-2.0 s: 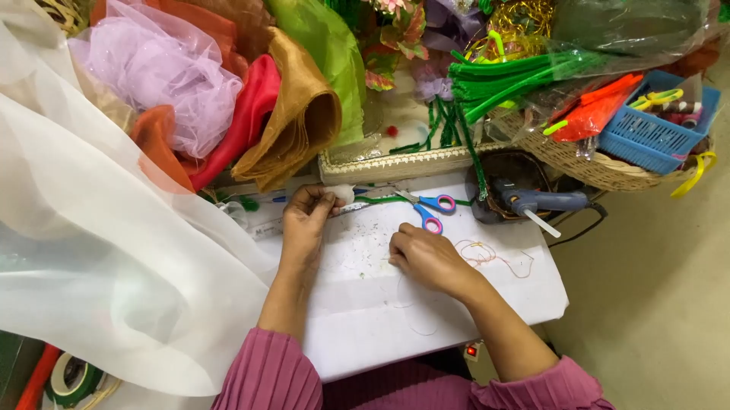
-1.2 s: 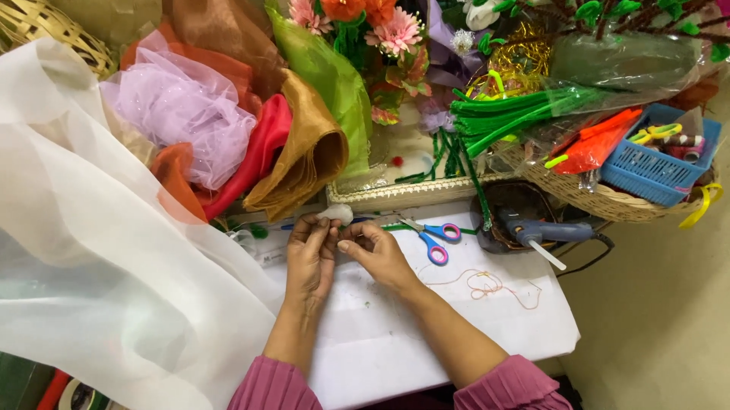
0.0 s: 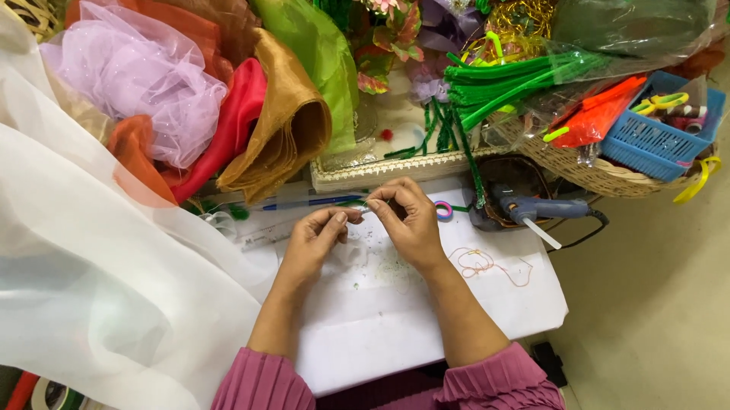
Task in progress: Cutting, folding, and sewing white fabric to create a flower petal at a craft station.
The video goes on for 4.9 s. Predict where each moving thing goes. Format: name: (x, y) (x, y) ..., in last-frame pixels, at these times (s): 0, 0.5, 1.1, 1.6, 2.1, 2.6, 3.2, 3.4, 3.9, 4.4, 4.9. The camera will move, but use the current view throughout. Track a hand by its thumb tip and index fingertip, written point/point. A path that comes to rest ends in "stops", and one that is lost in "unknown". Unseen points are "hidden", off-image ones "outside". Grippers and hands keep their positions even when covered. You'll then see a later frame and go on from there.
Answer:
small white fabric petal: hidden (357, 257) (357, 257) (357, 257) (357, 257) (357, 257) (357, 257) (357, 257) (357, 257) (357, 257) (335, 227)
left hand: (345, 210)/(360, 210) (356, 222)/(360, 221) (345, 210)/(350, 207) (354, 220)/(357, 225) (348, 217)/(344, 221) (350, 220)/(335, 226) (347, 219)/(352, 214) (342, 222)/(346, 219) (336, 224)/(342, 223) (328, 256)/(354, 221) (332, 223)/(341, 219)
right hand: (371, 200)/(369, 201) (368, 200)/(368, 201) (353, 218)/(350, 216) (359, 206)/(359, 208) (357, 207)/(356, 210) (354, 208)/(354, 211) (353, 210)/(353, 212) (350, 214)/(350, 217) (375, 195)/(373, 197) (494, 170)/(489, 150) (368, 216)/(356, 199)

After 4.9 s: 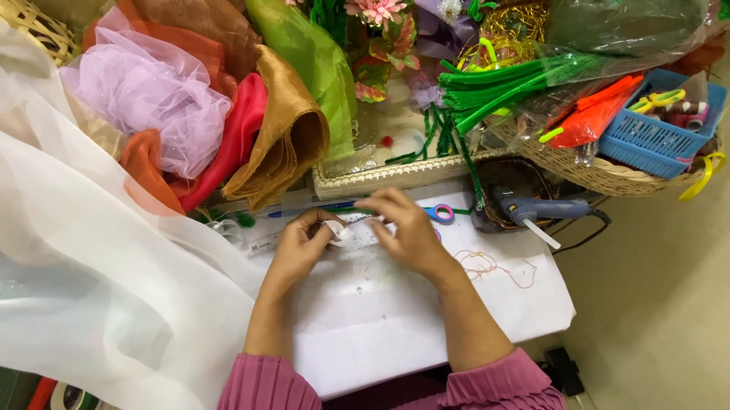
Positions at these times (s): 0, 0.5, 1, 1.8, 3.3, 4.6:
small white fabric petal: (335, 231) (346, 224) (348, 210) (348, 218) stops
left hand: (335, 228)/(344, 223) (339, 214)/(339, 204) (347, 221)/(334, 192) (342, 216)/(344, 219) (326, 215)/(338, 201) (347, 223)/(343, 213)
right hand: (369, 220)/(357, 204) (357, 222)/(357, 220) (361, 214)/(362, 213) (347, 239)/(354, 217) (358, 214)/(369, 209) (357, 214)/(354, 207)

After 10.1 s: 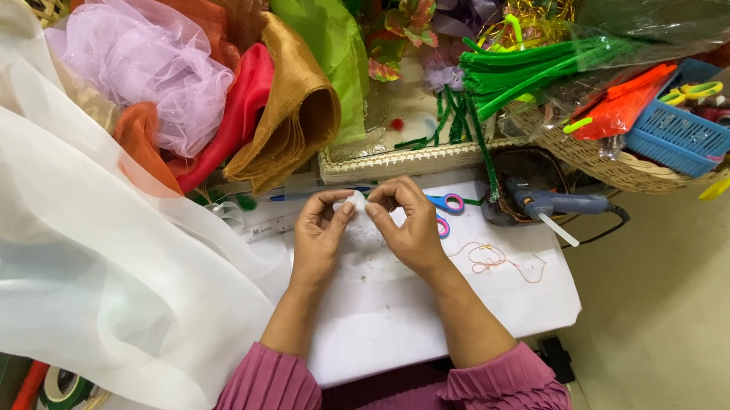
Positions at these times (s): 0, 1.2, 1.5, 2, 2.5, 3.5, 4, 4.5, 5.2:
small white fabric petal: (356, 204) (358, 206) (357, 205) (357, 200) (363, 205) (361, 200) (360, 206) (360, 206) (371, 218)
left hand: (350, 203)/(349, 191) (353, 205)/(351, 198) (349, 203)/(350, 196) (353, 204)/(348, 188) (351, 208)/(358, 195) (354, 208)/(352, 190) (360, 209)/(358, 197) (361, 211)/(358, 193) (364, 212)/(365, 201)

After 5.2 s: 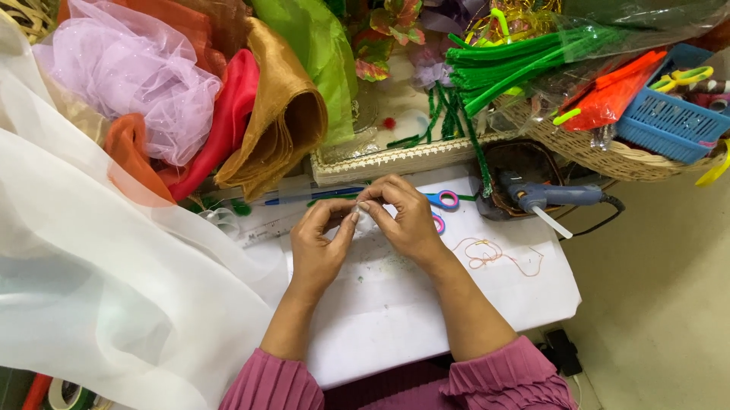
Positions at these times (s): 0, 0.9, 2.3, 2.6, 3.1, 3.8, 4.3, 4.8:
small white fabric petal: (363, 219) (346, 196) (340, 192) (338, 191) (343, 197) (339, 209) (347, 200) (344, 199)
left hand: (356, 213)/(357, 202) (333, 204)/(332, 200) (330, 205)/(333, 198) (333, 207)/(324, 196) (339, 209)/(314, 177) (335, 211)/(326, 197) (341, 211)/(324, 188) (330, 208)/(327, 182)
right hand: (360, 200)/(360, 200) (344, 224)/(338, 215) (357, 205)/(354, 203) (378, 193)/(364, 187) (350, 213)/(348, 210) (363, 213)/(356, 204) (361, 204)/(361, 202) (366, 197)/(364, 197)

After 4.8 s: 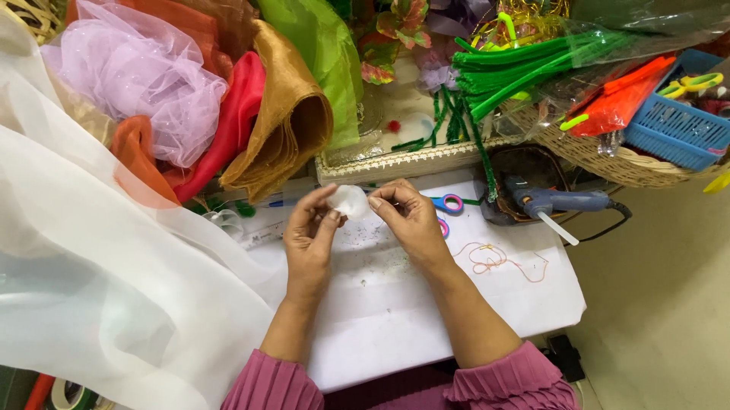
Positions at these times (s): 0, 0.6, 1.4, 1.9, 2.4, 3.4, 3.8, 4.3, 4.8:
small white fabric petal: (349, 202) (362, 208) (367, 206) (355, 204) (360, 203) (357, 203) (349, 198) stops
left hand: (335, 211)/(332, 185) (346, 217)/(343, 207) (355, 217)/(358, 211) (343, 213)/(343, 212) (350, 216)/(346, 208) (345, 217)/(341, 215) (337, 213)/(336, 208) stops
right hand: (371, 200)/(369, 200) (368, 202)/(367, 212) (365, 202)/(365, 210) (359, 214)/(362, 204) (365, 203)/(362, 209) (368, 202)/(366, 199) (377, 205)/(384, 176) (364, 208)/(360, 207) (364, 209)/(361, 207)

